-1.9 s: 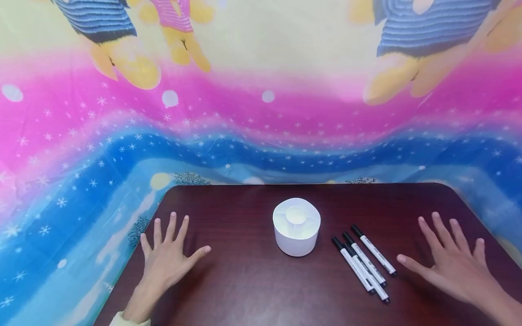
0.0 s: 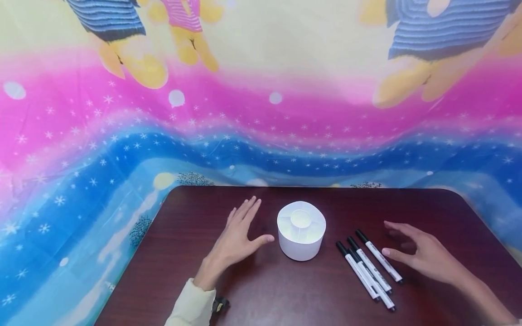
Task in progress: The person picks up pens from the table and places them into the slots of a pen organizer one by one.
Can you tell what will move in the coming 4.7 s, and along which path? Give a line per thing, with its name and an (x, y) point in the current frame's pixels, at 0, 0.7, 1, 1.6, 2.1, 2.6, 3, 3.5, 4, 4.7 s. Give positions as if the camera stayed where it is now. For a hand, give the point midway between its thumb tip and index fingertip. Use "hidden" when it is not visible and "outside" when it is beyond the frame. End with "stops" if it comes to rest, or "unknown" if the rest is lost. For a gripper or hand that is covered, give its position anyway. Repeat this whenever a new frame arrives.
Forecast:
white marker with black cap: (379, 256) (379, 256) (379, 256) (379, 256) (380, 256) (380, 256) (379, 254) (376, 245) (361, 223) (340, 204)
left hand: (269, 219) (284, 222) (287, 224) stops
right hand: (388, 237) (381, 242) (382, 244) (379, 253) (377, 254) (378, 254) (378, 253) (374, 243) (361, 222) (344, 204)

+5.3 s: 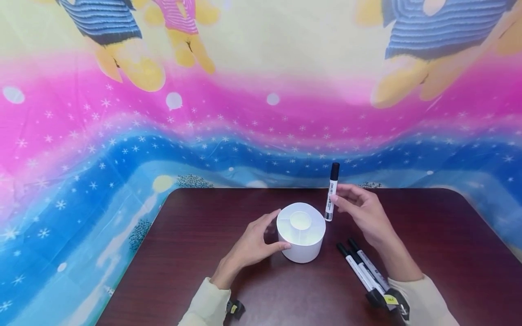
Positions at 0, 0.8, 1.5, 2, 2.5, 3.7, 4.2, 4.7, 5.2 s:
white marker with black cap: (332, 192) (328, 195) (330, 201) (330, 205) (326, 208) (316, 220) (310, 209) stops
right hand: (333, 194) (330, 196) (333, 205) (333, 212) (331, 213) (326, 214) (332, 215) (352, 222) (366, 229)

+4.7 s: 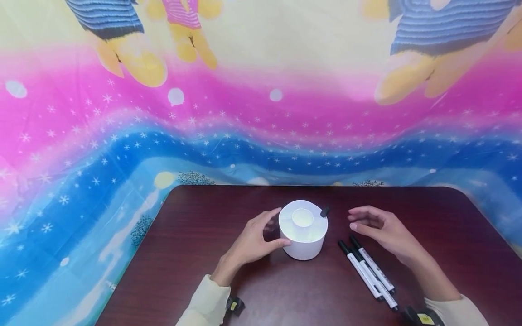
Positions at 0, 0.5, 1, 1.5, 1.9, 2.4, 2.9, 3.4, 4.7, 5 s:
white marker with black cap: (373, 264) (373, 264) (373, 264) (373, 264) (373, 264) (373, 264) (372, 263) (372, 258) (360, 222) (356, 213)
right hand: (354, 220) (368, 227) (378, 236) (378, 249) (376, 254) (372, 258) (371, 260) (372, 256) (361, 219) (358, 211)

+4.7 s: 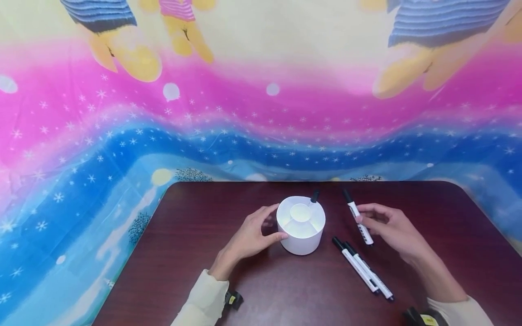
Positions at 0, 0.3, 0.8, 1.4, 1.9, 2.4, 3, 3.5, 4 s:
white marker with black cap: (358, 217) (354, 208) (348, 205) (337, 200) (330, 197) (325, 195) (317, 195) (321, 200) (325, 204)
right hand: (359, 214) (356, 206) (350, 203) (341, 200) (333, 197) (328, 193) (319, 193) (323, 201) (329, 203)

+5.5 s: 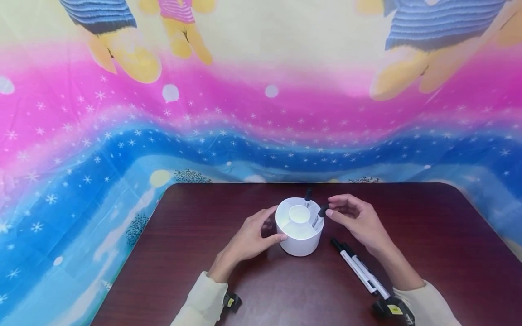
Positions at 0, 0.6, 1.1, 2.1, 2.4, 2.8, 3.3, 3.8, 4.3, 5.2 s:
white marker with black cap: (319, 218) (307, 198) stops
white marker with black cap: (367, 273) (367, 273) (367, 273) (367, 273) (367, 273) (367, 273) (367, 273) (367, 273) (366, 268) (366, 260)
right hand: (331, 207) (333, 207) (347, 215) (364, 237) (367, 244) (366, 252) (365, 258) (363, 263) (363, 265) (362, 255)

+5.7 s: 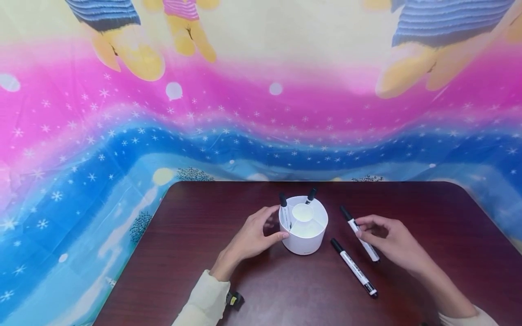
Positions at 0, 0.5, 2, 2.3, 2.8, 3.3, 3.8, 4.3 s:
white marker with black cap: (360, 234) (348, 215) (323, 192) (323, 194) (326, 198) (330, 201) (329, 203) (326, 207)
right hand: (358, 228) (349, 209) (325, 190) (325, 191) (330, 196) (334, 201) (333, 204) (331, 207)

